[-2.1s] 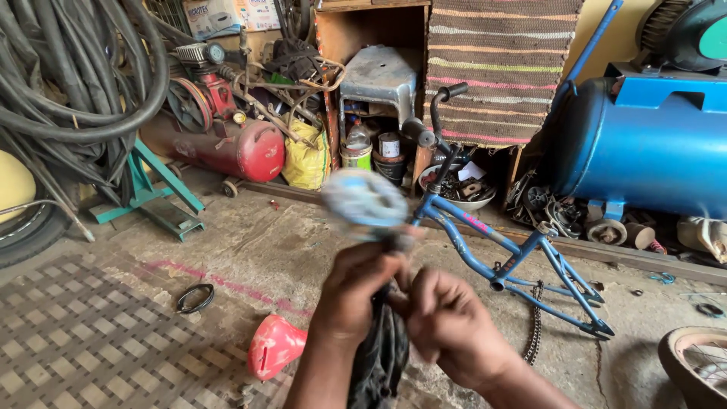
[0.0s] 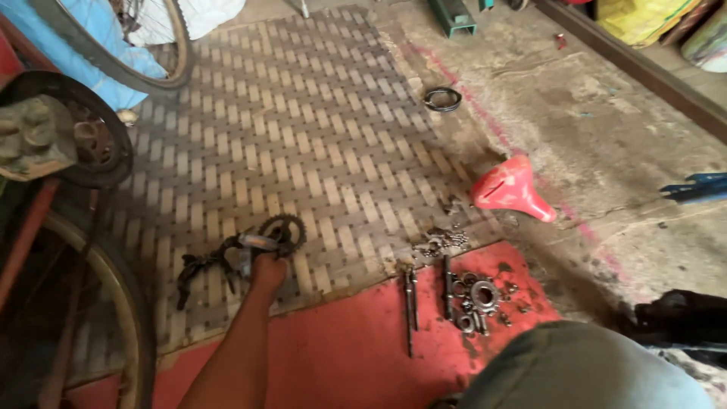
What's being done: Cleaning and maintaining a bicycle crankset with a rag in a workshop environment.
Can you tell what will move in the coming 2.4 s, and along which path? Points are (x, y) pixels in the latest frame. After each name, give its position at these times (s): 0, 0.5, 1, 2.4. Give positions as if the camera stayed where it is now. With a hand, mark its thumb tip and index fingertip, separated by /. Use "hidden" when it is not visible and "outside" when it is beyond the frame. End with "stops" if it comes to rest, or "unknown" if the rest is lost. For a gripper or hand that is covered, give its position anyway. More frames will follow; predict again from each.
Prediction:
crankset with blue chain guard: (257, 244) (248, 254) hidden (211, 320)
left hand: (278, 260)/(281, 266) (303, 246)/(293, 247) (506, 146)/(500, 125) (551, 287)/(537, 279)

